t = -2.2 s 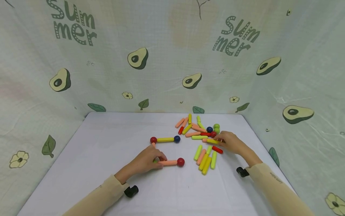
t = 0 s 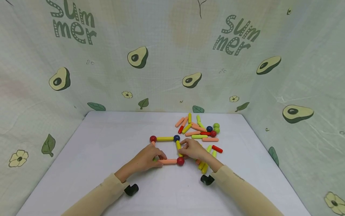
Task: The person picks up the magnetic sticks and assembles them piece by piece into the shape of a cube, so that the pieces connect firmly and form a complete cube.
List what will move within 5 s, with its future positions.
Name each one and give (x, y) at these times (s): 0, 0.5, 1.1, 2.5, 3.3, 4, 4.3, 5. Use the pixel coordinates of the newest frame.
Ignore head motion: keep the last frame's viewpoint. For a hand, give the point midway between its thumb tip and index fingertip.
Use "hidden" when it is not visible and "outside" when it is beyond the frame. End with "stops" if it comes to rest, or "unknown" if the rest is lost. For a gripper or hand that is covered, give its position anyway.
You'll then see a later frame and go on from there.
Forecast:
short red magnetic stick: (217, 149) (217, 149) (217, 149) (216, 148) (200, 141) (167, 141) (161, 142) (158, 143)
left hand: (165, 166) (165, 165) (159, 164) (156, 155) (154, 140) stops
right hand: (180, 150) (179, 149) (207, 135) (217, 150) (201, 145) (167, 143) (162, 145) (159, 146)

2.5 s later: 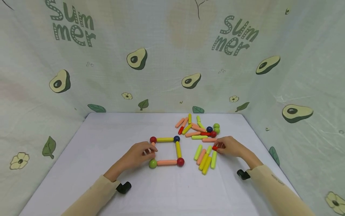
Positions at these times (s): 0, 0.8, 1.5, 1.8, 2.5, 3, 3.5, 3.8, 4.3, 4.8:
short red magnetic stick: (216, 148) (200, 142) (167, 142) (161, 143) stops
left hand: (156, 156) (154, 141) (154, 141) (154, 141) (154, 141) (157, 144) (159, 146) (159, 146) stops
right hand: (217, 151) (201, 145) (167, 144) (162, 145) (159, 147) (160, 147) (163, 146) (179, 141) (208, 141) (211, 142)

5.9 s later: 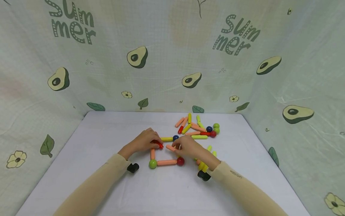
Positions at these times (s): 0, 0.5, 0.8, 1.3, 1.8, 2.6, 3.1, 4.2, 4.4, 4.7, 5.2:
long pink magnetic stick: (172, 148) (168, 150) (168, 149) (172, 146) (181, 151) (166, 149) (165, 151) (169, 151) stops
left hand: (161, 147) (161, 147) (160, 147) (161, 147) (161, 147) (160, 147) (159, 151) (155, 162) (155, 162) stops
right hand: (173, 151) (169, 153) (169, 150) (172, 149) (179, 154) (168, 153) (168, 154) (176, 146) (189, 139) (200, 137) (202, 139)

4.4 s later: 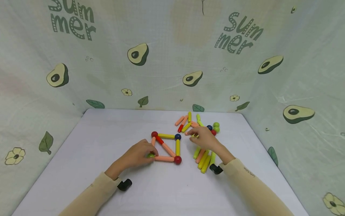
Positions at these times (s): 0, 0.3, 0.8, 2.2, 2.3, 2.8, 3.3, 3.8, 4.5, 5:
short red magnetic stick: (160, 140) (160, 140) (160, 140) (161, 136) (161, 136) (161, 134) (161, 134) stops
long pink magnetic stick: (169, 150) (169, 150) (169, 150) (167, 147) (167, 147) (165, 146) (163, 144) hidden hidden hidden
long lime magnetic stick: (199, 136) (199, 136) (198, 137) (176, 145) (175, 147) (172, 148) (168, 148) stops
left hand: (156, 161) (157, 160) (158, 160) (156, 155) (155, 154) (153, 151) (156, 144) (168, 144) stops
right hand: (190, 138) (201, 136) (203, 138) (178, 148) (177, 150) (173, 152) (169, 151) (169, 152) (208, 133) (213, 135)

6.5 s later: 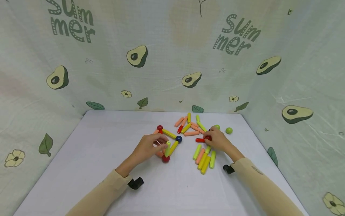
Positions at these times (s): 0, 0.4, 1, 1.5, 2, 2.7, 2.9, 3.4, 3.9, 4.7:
red magnetic ball: (208, 138) (209, 136) (187, 130) (173, 135) (171, 138) (170, 137) stops
long lime magnetic stick: (197, 152) (197, 152) (197, 152) (197, 152) (197, 152) (197, 152) (197, 152) (197, 152) (197, 152) (187, 135)
right hand: (207, 141) (206, 138) (186, 133) (173, 138) (171, 140) (173, 139) (177, 138) (193, 142) (198, 151) (189, 138)

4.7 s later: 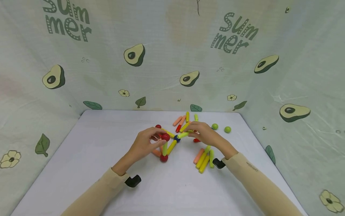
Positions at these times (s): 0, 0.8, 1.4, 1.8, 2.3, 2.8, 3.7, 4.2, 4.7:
long yellow magnetic stick: (172, 147) (172, 147) (172, 147) (172, 147) (172, 147) (172, 149) (168, 151) stops
long lime magnetic stick: (164, 149) (165, 149) (164, 150) (164, 151) (164, 151) (163, 151) (155, 146) stops
red magnetic ball: (165, 137) (166, 137) (164, 137) (163, 138) (162, 137) (161, 137) (154, 133) stops
long lime magnetic stick: (183, 135) (175, 131) (174, 132) (173, 132) (174, 132) (174, 132) (171, 131) stops
left hand: (167, 139) (166, 139) (170, 138) (169, 137) (168, 137) (168, 137) (162, 134) stops
right hand: (187, 137) (178, 132) (177, 132) (176, 132) (180, 136) (178, 142) (178, 150) (189, 143) (200, 138)

